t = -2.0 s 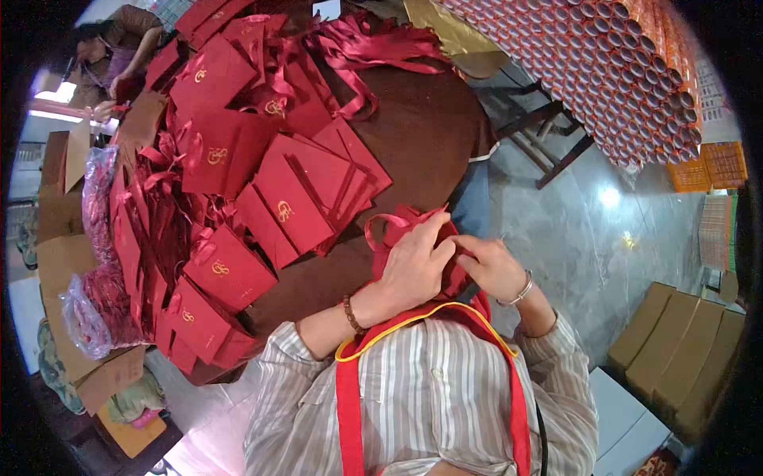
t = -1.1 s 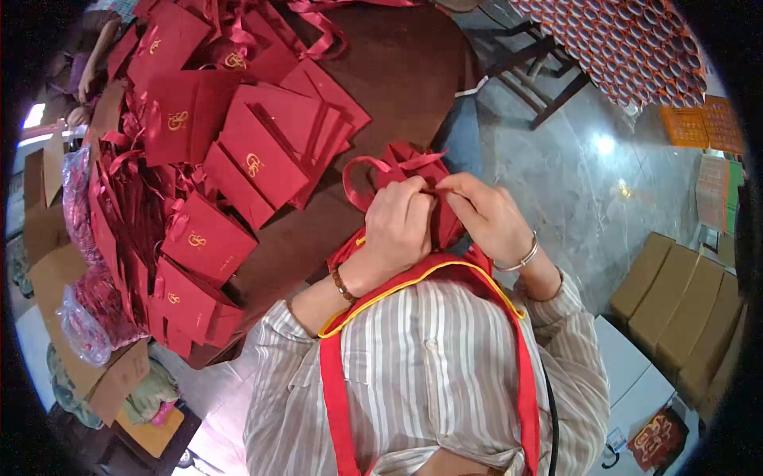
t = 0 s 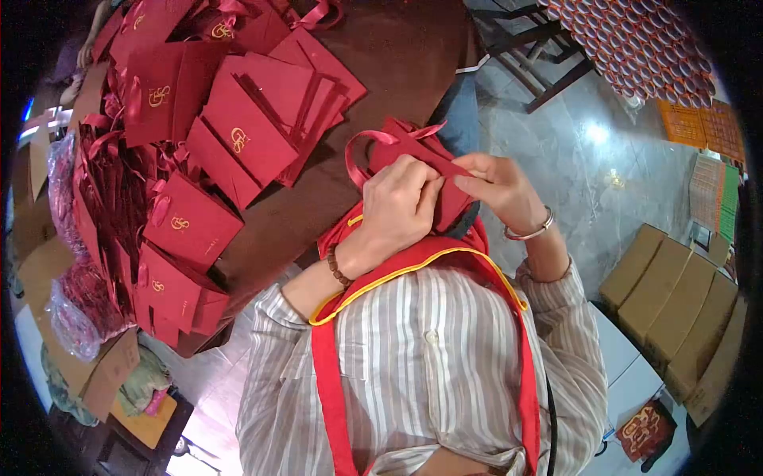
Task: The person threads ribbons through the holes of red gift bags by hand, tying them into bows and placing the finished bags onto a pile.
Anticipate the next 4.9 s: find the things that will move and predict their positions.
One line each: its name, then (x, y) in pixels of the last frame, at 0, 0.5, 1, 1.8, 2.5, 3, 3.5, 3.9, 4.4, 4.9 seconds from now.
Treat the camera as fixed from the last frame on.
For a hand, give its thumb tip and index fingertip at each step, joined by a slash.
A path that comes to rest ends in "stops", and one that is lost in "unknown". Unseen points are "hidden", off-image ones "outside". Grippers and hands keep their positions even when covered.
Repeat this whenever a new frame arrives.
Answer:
red gift bag with gold logo: (423, 178) (421, 181) (424, 184) (413, 192) (421, 203) (414, 210) (425, 210) (425, 208) (411, 201) (387, 228)
red satin ribbon: (362, 143) (362, 145) (363, 145) (356, 150) (337, 148) (337, 177) (347, 178) (348, 176) (341, 185) (389, 221)
left hand: (436, 181)/(431, 180) (426, 182)/(424, 179) (434, 188)/(430, 185) (425, 190)/(420, 185) (403, 163)/(396, 159) (412, 194)/(409, 190) (428, 202)/(424, 198) (423, 201)/(421, 198) (418, 209)/(422, 197) (397, 194)/(395, 191)
right hand: (457, 180)/(447, 173) (461, 171)/(450, 176) (458, 178)/(454, 176) (450, 184)/(444, 172) (456, 184)/(446, 184) (436, 196)/(424, 183) (448, 201)/(436, 185) (448, 199)/(437, 186) (442, 197)/(429, 180) (423, 219)/(423, 205)

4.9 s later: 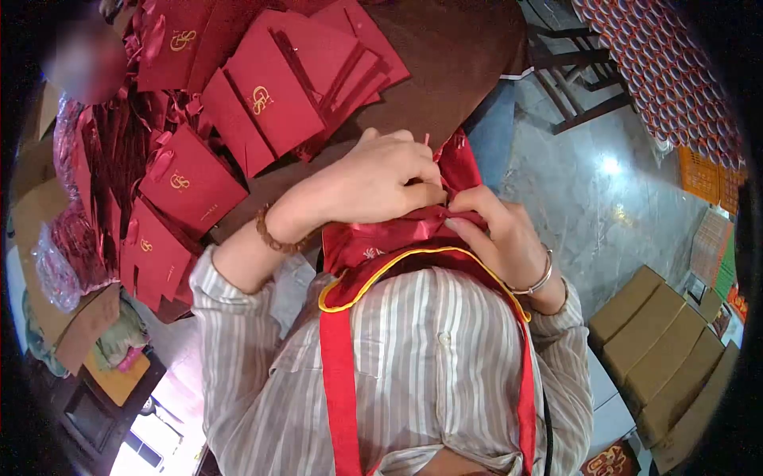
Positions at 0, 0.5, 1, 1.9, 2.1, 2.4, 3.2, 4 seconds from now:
red gift bag with gold logo: (411, 226) (395, 226) (437, 198) (460, 218) (458, 218) (438, 223) (462, 216) (481, 188)
red satin ribbon: (415, 219) (443, 213) (456, 183) (459, 205) (463, 211) (446, 223) (464, 235) (517, 195)
left hand: (429, 191)/(426, 187) (475, 114)/(468, 122) (423, 65)/(444, 56) (425, 201)/(426, 195) (427, 196)/(424, 182) (420, 175)/(404, 175) (422, 260)/(445, 251) (465, 138)/(480, 122)
right hand: (452, 224)/(456, 208) (443, 246)/(443, 234) (497, 211)/(510, 193) (500, 211)/(486, 191) (505, 215)/(492, 198) (495, 222)/(481, 207) (513, 233)/(509, 231) (560, 170)/(538, 180)

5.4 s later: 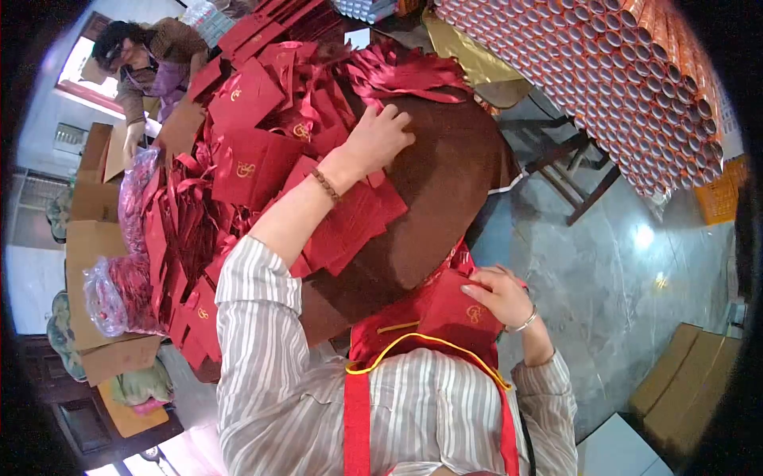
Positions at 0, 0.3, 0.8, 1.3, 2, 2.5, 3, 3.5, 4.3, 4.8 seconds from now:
red gift bag with gold logo: (463, 313) (464, 310) (466, 313) (466, 317) (465, 318) (466, 319) (466, 322) (469, 325) stops
red satin ribbon: (515, 281) (522, 282) hidden hidden (485, 276) (491, 278) (489, 282) (491, 283) stops
red satin ribbon: (372, 105) (394, 116) (347, 151) (422, 240) (427, 264) (429, 264) (429, 265) (428, 267) (435, 270) (445, 280)
left hand: (390, 142)/(404, 137) (379, 118)/(387, 110) (330, 124)/(331, 105) (427, 273)/(437, 274) (451, 298)/(455, 289) (449, 294)/(446, 292) (461, 299)/(460, 296) (467, 300)/(462, 298) stops
right hand: (467, 289)/(474, 289) (470, 286)/(474, 282) (469, 288)/(471, 281) (472, 288)/(469, 286) (474, 293)/(473, 291) (475, 296)/(476, 292) (479, 302)/(476, 291) (481, 309)/(478, 290) (483, 313)/(479, 302) (482, 315)/(476, 306)

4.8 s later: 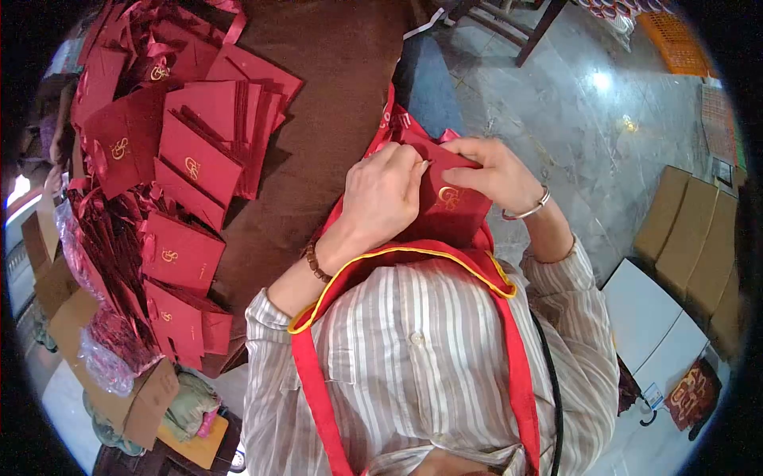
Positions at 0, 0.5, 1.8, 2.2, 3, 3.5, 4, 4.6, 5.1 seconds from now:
red gift bag with gold logo: (439, 195) (442, 198) (440, 200) (445, 203) (428, 207) (422, 207) (405, 209) (418, 198) (415, 189)
red satin ribbon: (449, 136) (451, 137) (452, 140) (454, 140) (441, 140) (433, 144) (423, 150) (418, 137) (423, 126)
red satin ribbon: (379, 145) (362, 175) (357, 180) (359, 181) (382, 191) (376, 192) (407, 162) (382, 176) (378, 157)
left hand: (421, 166)/(411, 168) (422, 172)/(419, 171) (425, 168)/(422, 166) (421, 177)/(421, 172) (406, 139)/(398, 142) (406, 148)/(396, 147) (412, 82)/(410, 91) (390, 158)/(388, 154) (351, 188)/(361, 156)
right hand: (448, 175)/(435, 165) (447, 172)/(439, 155) (446, 177)/(441, 158) (451, 173)/(446, 154) (435, 177)/(442, 162) (427, 185)/(431, 173) (421, 193)/(419, 176) (455, 174)/(455, 151) (454, 170)/(456, 158)

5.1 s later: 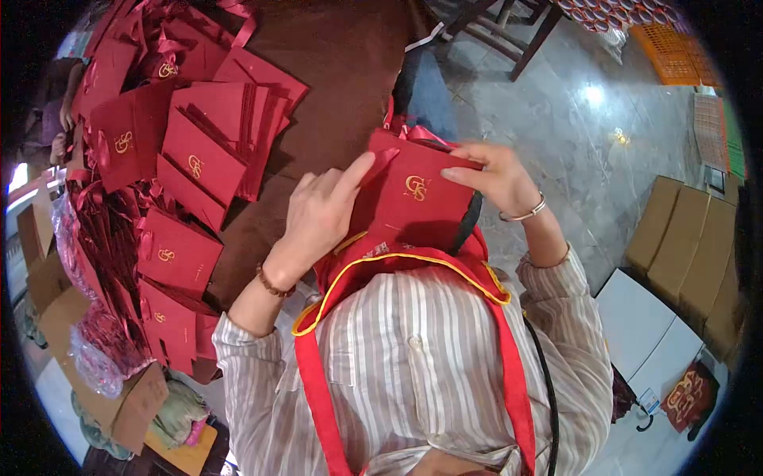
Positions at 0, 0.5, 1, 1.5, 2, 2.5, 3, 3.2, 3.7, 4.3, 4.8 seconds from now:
red gift bag with gold logo: (414, 194) (401, 198) (391, 200) (394, 202) (385, 205) stops
red satin ribbon: (422, 134) (402, 137) (390, 137) (395, 139) (395, 138) (391, 139) (387, 138) (386, 138) (388, 138) (389, 142) (388, 147)
red satin ribbon: (379, 163) (313, 234) (349, 276) (316, 229) (386, 161) (361, 164) (353, 169) (350, 169) (352, 168) (349, 174) (338, 192)
left hand: (351, 192)/(362, 161) (277, 288)/(325, 170) (353, 331)/(373, 317) (237, 174)/(245, 141) (389, 161)/(388, 156) (358, 168)/(363, 155) (383, 191)/(384, 180) (392, 190)/(392, 180) (396, 186)/(391, 183) (407, 185)/(401, 184) (407, 197)/(406, 194)
right hand: (451, 176)/(453, 165) (434, 176)/(437, 163) (423, 176)/(426, 160) (436, 178)/(430, 164) (414, 182)/(411, 166) (425, 178)/(421, 167) (424, 178)/(420, 171) (423, 179)/(416, 170) (420, 177)/(419, 168) (429, 183)/(420, 170) (429, 185)/(417, 165)

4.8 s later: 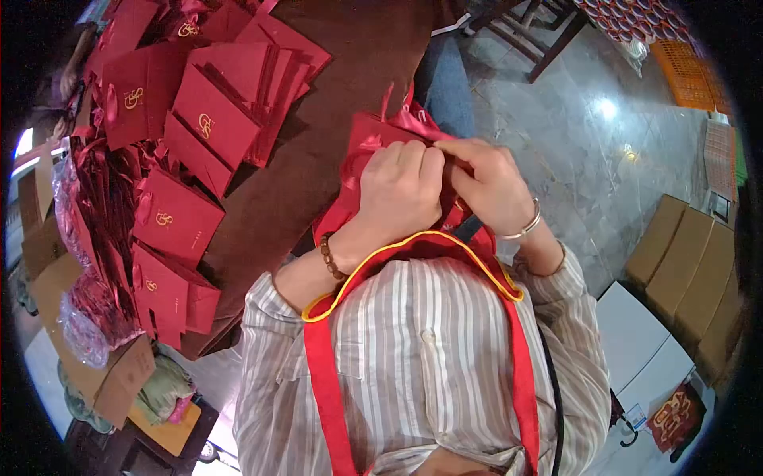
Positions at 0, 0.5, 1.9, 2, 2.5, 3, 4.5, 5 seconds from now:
red gift bag with gold logo: (405, 176) (404, 191) (383, 184) (380, 184) (384, 179) (384, 178) (79, 200) (61, 227)
red satin ribbon: (411, 121) (424, 122) (405, 139) (392, 134) (389, 130) (387, 129) hidden hidden
red satin ribbon: (355, 161) (394, 178) (379, 193) (400, 187) (394, 153) (389, 153) (61, 198) (49, 216)
red gift bag with gold logo: (206, 133) (206, 133) (206, 133) (206, 133) (206, 133) (206, 133) (206, 133) (226, 131)
left hand: (426, 173)/(426, 170) (412, 142)/(404, 139) (422, 136)/(412, 138) (418, 81)/(414, 87) (378, 54)/(377, 39) (360, 112)/(369, 96) (71, 223)/(64, 224) (240, 183)/(213, 144)
right hand: (450, 164)/(440, 143) (436, 168)/(428, 144) (429, 166)/(427, 153) (424, 171)/(423, 160) (430, 169)/(431, 152) (427, 171)/(425, 152) (402, 136)/(393, 125) (329, 148)/(318, 130)

